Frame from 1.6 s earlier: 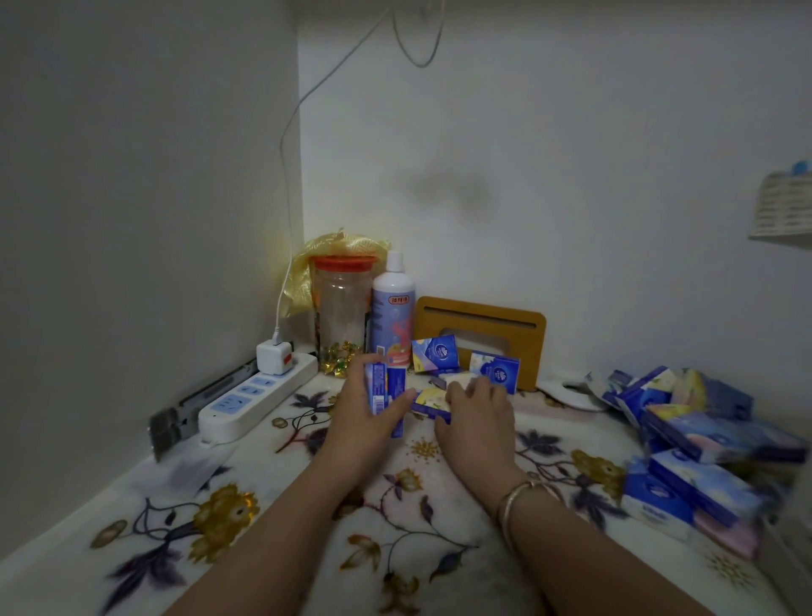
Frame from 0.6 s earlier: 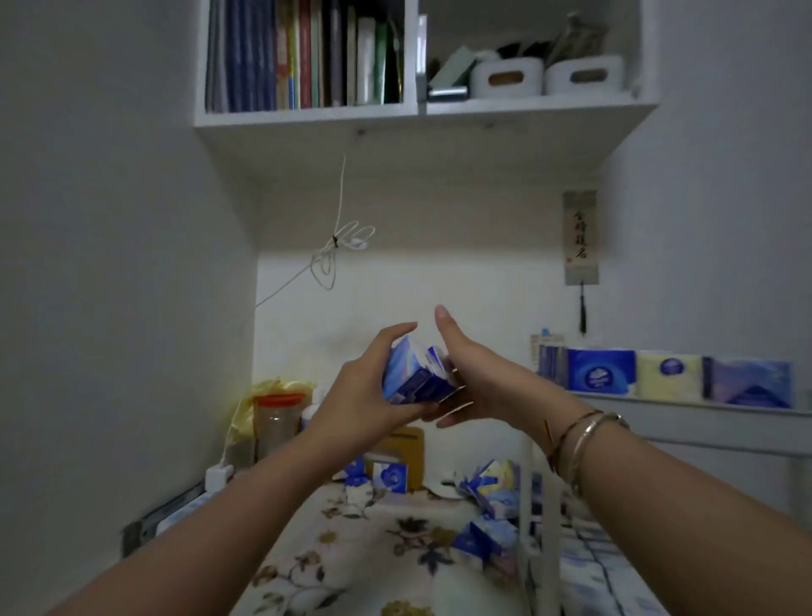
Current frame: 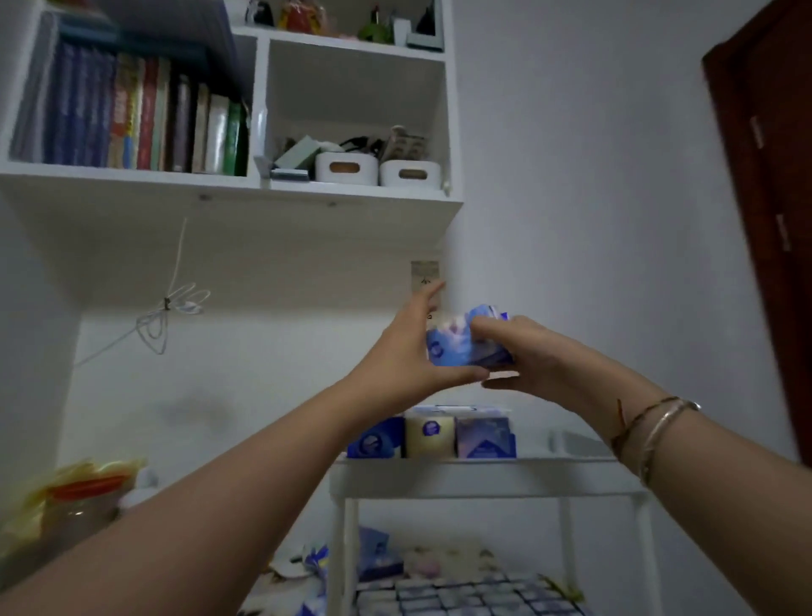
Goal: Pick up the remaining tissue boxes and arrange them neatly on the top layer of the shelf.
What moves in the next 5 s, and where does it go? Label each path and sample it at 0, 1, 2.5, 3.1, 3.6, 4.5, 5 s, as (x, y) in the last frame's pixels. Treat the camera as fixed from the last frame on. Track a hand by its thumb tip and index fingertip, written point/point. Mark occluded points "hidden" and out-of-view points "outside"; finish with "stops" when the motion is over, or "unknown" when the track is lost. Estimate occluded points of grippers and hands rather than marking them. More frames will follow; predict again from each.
bunch of blue tissue packs: (464, 340) (497, 427) hidden hidden hidden hidden hidden
bunch of blue and sunset-print tissue packs: hidden hidden hidden (272, 596) (174, 610) outside (170, 573)
left hand: (485, 365)/(449, 284) (469, 415)/(468, 434) outside outside (203, 603)/(214, 613) (198, 602)/(185, 581) (201, 588)/(183, 546)
right hand: (463, 336)/(458, 340) (496, 452)/(489, 424) (279, 607)/(305, 578) outside/(284, 589) outside/(207, 591) (325, 588)/(341, 557) (225, 530)/(233, 542)

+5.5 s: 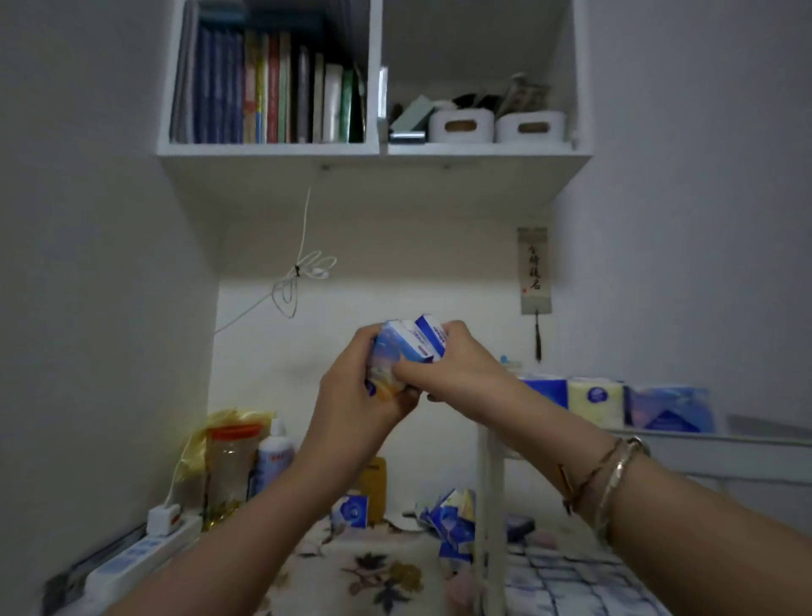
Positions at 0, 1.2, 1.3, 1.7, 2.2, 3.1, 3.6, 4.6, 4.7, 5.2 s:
bunch of blue and sunset-print tissue packs: (403, 352) (751, 410) stops
bunch of blue and pastel tissue packs: hidden hidden hidden hidden hidden hidden hidden (371, 498) (380, 479) (441, 327)
left hand: (418, 387)/(408, 334) (690, 414)/(668, 404) (690, 415)/(669, 404) (667, 407)/(638, 371) (355, 429)/(362, 426) (342, 534)/(331, 502) (346, 538)/(332, 524) (364, 497)/(351, 470) (372, 474)/(358, 445) (450, 326)/(430, 289)
right hand: (389, 366)/(420, 340) (723, 414)/(681, 413) (721, 414)/(680, 411) (702, 347)/(658, 322) (408, 398)/(387, 389) (437, 520)/(451, 480) (442, 532)/(447, 491) (372, 476)/(383, 470) (382, 450)/(394, 448) (459, 280)/(472, 284)

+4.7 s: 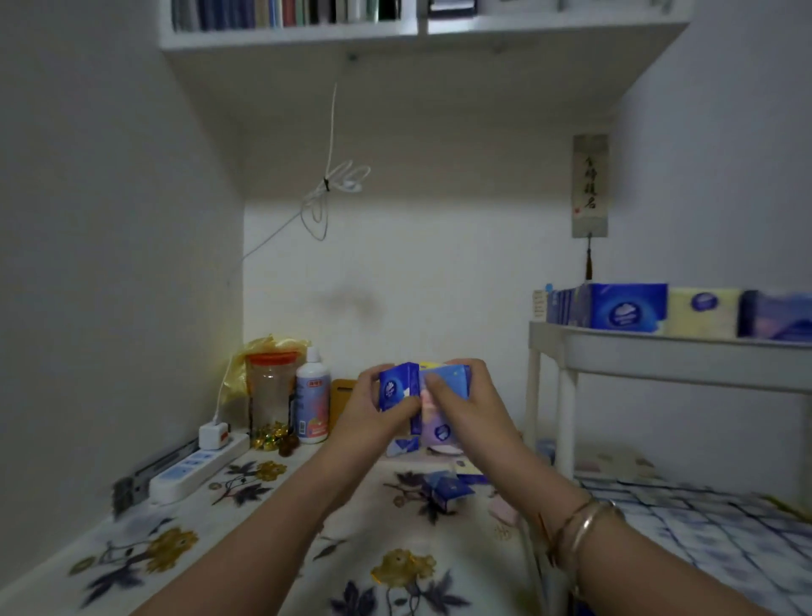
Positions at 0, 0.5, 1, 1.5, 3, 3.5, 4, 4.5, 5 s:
bunch of blue and pastel tissue packs: (425, 399) (508, 221) (779, 138) outside hidden hidden hidden hidden hidden
bunch of dark blue tissue packs: (399, 433) (399, 433) (399, 433) (399, 433) (399, 433) (399, 433) (400, 436) (402, 444) (372, 448)
left hand: (416, 394)/(399, 366) (524, 215)/(494, 175) outside/(795, 100) (741, 264)/(717, 275) (473, 260)/(493, 272) (342, 400)/(356, 409) (350, 441)/(358, 417) (360, 442)/(359, 434) (379, 426)/(364, 442)
right hand: (428, 369)/(440, 367) (533, 160)/(546, 168) (766, 110)/(753, 118) outside/(810, 270) (620, 232)/(567, 201) (383, 386)/(375, 366) (417, 440)/(407, 408) (413, 444)/(408, 434) (375, 448)/(381, 440)

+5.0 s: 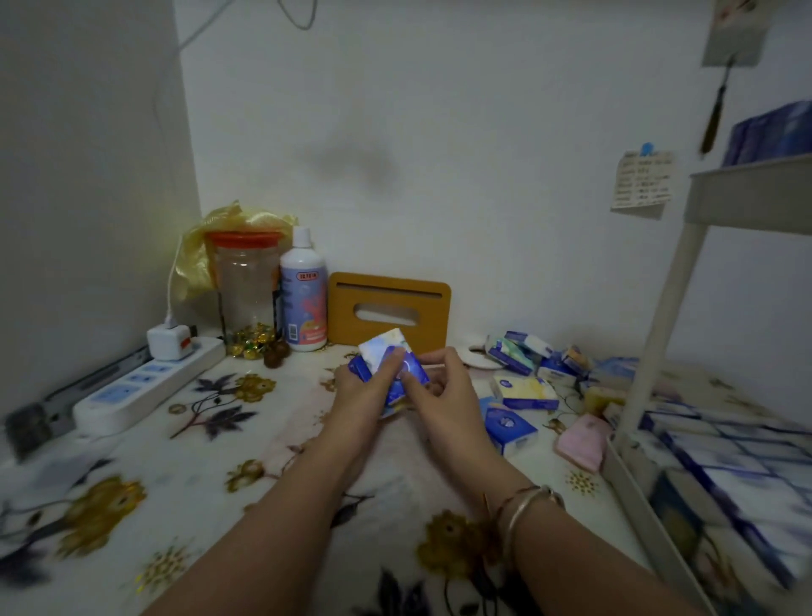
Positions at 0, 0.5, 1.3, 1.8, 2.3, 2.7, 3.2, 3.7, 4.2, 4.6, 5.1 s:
bunch of dark blue tissue packs: (391, 368) (395, 381) (407, 358) (491, 221) hidden hidden outside (597, 117) stops
white two-tier shelf rack: (730, 356) (730, 356) (730, 356) (730, 356) (730, 356) (730, 356) (730, 356) (730, 356) (730, 356) outside outside
left hand: (406, 344)/(378, 360) (417, 374)/(386, 368) (409, 331)/(398, 349) (548, 132)/(445, 201) unknown
right hand: (400, 372)/(407, 361) (464, 425)/(488, 386) (414, 357)/(438, 342) (587, 214)/(529, 221) unknown

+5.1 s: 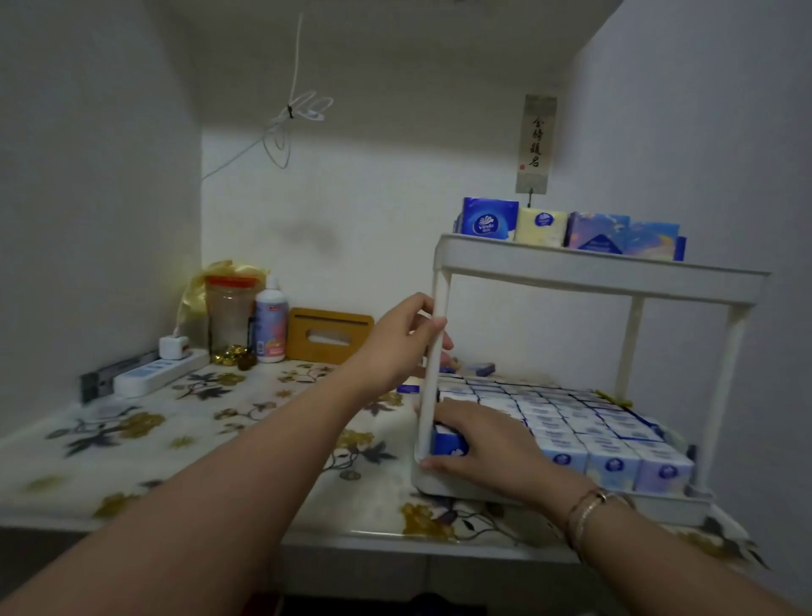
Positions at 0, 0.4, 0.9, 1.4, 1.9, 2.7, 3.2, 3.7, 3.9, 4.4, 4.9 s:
white two-tier shelf rack: (581, 368) (424, 358) (333, 343) (299, 341) stops
bunch of yellow and blue tissue packs: hidden hidden hidden hidden (487, 401) (463, 393) (454, 366) (468, 372) (503, 334) (488, 215) (405, 207)
left hand: (442, 312)/(444, 321) (254, 302)/(264, 305) (153, 297)/(161, 293) (265, 379)/(268, 397) (489, 415)/(471, 383) (460, 364)/(454, 367) (463, 354)/(451, 347) (483, 368)/(461, 343) (514, 337)/(490, 301) (505, 256)/(484, 156) (373, 231)/(370, 205)
right hand: (415, 456)/(409, 406) (226, 461)/(234, 412) (140, 453)/(143, 401) (358, 408)/(357, 378) (521, 412)/(516, 395) (509, 378)/(511, 380) (481, 378)/(481, 360) (494, 345)/(498, 351) (505, 309)/(504, 328) (475, 212)/(472, 207) (392, 210)/(391, 192)

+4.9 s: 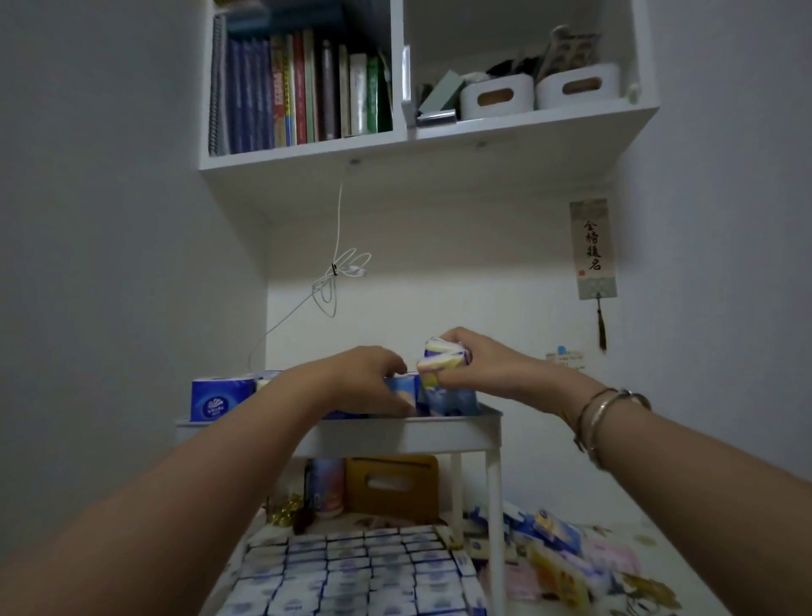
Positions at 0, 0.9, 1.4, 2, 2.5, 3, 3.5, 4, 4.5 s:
bunch of yellow and blue tissue packs: (445, 373) (440, 391) stops
cream and blue tissue pack: hidden hidden hidden (531, 557) (588, 485) (437, 346) (407, 377) (400, 396) (401, 396)
lilac and blue tissue pack: hidden hidden (594, 561) (583, 563) (609, 492) (521, 357) (448, 376) (436, 394) (434, 392)
left hand: (412, 406)/(409, 367) (538, 410)/(563, 409) (543, 559)/(535, 533) (546, 565)/(519, 546) (605, 485)/(583, 459) (448, 342)/(429, 323) (404, 383)/(413, 362) (399, 404)/(399, 363) (408, 390)/(401, 388)
right hand: (431, 378)/(430, 351) (584, 446)/(560, 429) (599, 567)/(590, 551) (590, 556)/(588, 549) (617, 492)/(613, 499) (542, 367)/(543, 353) (448, 373)/(426, 354) (430, 404)/(415, 368) (450, 400)/(441, 360)

